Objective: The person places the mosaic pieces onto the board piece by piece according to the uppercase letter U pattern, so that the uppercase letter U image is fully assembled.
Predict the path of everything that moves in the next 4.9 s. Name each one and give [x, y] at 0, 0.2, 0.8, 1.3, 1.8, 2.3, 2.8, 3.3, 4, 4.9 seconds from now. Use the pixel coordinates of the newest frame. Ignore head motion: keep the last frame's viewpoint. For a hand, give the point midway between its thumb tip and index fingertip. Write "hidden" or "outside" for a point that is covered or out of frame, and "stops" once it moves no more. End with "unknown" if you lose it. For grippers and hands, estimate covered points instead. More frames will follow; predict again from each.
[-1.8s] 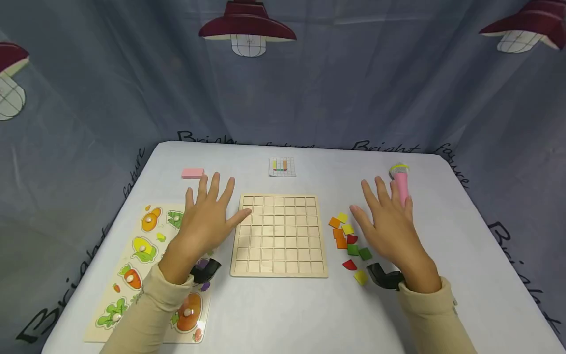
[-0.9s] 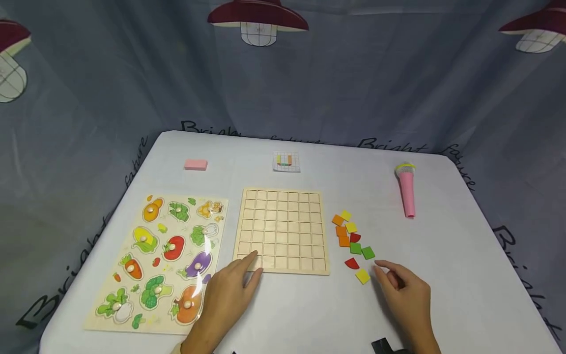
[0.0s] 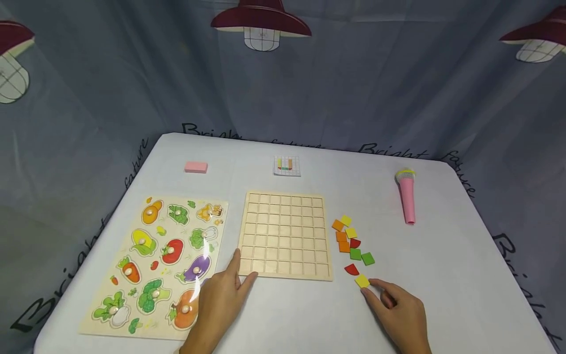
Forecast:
yellow square tile: [363, 281] [362, 281] [363, 277] [348, 274] [316, 256] [281, 227] [268, 210] stops
right hand: [372, 288] [372, 288] [372, 283] [357, 279] [325, 260] [289, 229] [276, 211] [274, 207] [275, 207] [327, 223]

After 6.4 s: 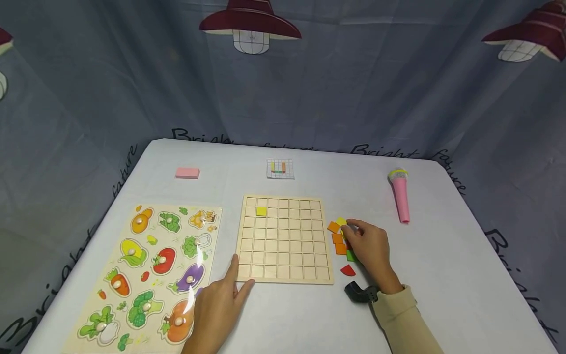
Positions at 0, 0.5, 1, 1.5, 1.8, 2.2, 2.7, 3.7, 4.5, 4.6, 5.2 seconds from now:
yellow square tile: [341, 222] [341, 222] [342, 222] [342, 220] [342, 220] [340, 218] [320, 220] [281, 227] [261, 220] stops
right hand: [351, 225] [351, 226] [350, 225] [351, 224] [350, 224] [348, 222] [329, 224] [291, 230] [270, 221] stops

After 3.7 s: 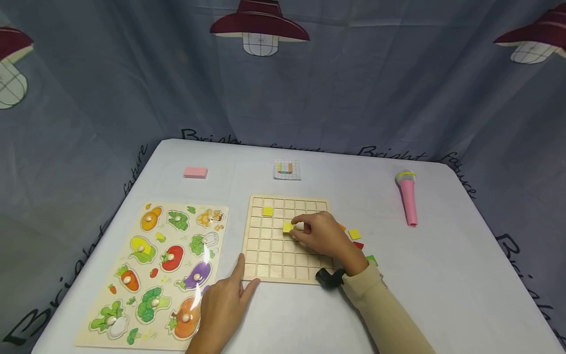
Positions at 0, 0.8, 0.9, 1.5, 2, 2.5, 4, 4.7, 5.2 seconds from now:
yellow square tile: [287, 227] [268, 220] stops
right hand: [297, 230] [276, 221] [276, 221] [275, 222] [280, 217] [311, 212] [360, 236] [360, 236] [355, 234]

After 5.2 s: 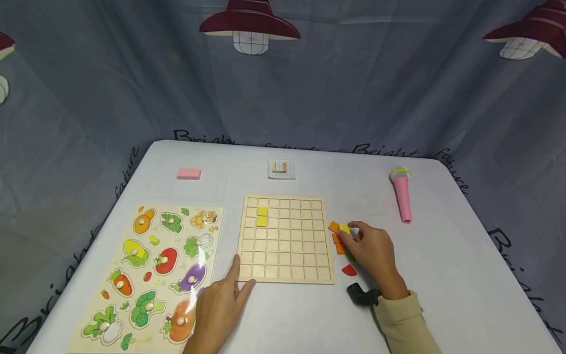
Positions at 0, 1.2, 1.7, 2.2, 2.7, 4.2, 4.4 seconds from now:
yellow square tile: [345, 229] [277, 234] [263, 232] stops
right hand: [350, 232] [282, 236] [267, 233] [265, 233] [269, 238] [356, 275] [355, 275]

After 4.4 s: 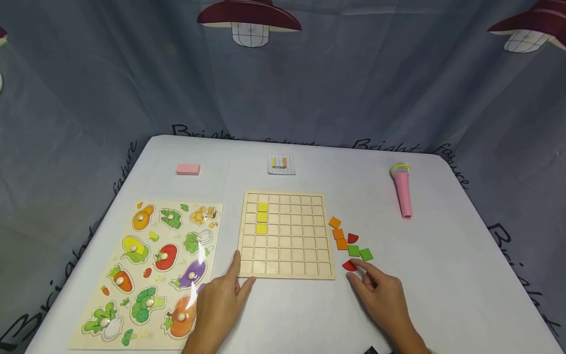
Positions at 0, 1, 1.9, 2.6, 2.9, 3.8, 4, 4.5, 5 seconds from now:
red quarter-circle tile: [349, 265] [348, 266] [327, 264] [291, 253] [273, 245] [261, 239] stops
right hand: [356, 271] [355, 270] [333, 269] [298, 258] [279, 249] [266, 241] [266, 241] [267, 240] [273, 246]

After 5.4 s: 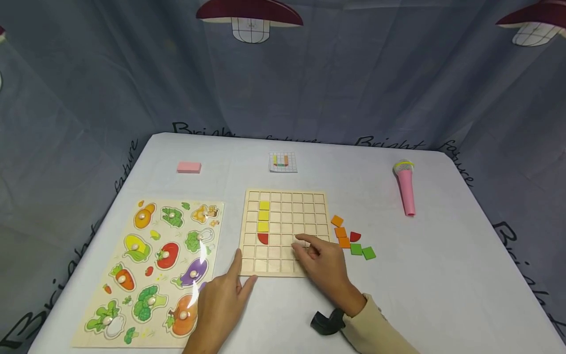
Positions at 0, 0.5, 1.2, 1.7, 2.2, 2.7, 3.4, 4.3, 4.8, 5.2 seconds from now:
green square tile: [356, 249] [356, 249] [356, 249] [356, 249] [355, 250] [346, 250] [308, 247] [278, 240] stops
right hand: [299, 243] [322, 249] [363, 252] [364, 251] [363, 252] [352, 252] [313, 250] [282, 243] stops

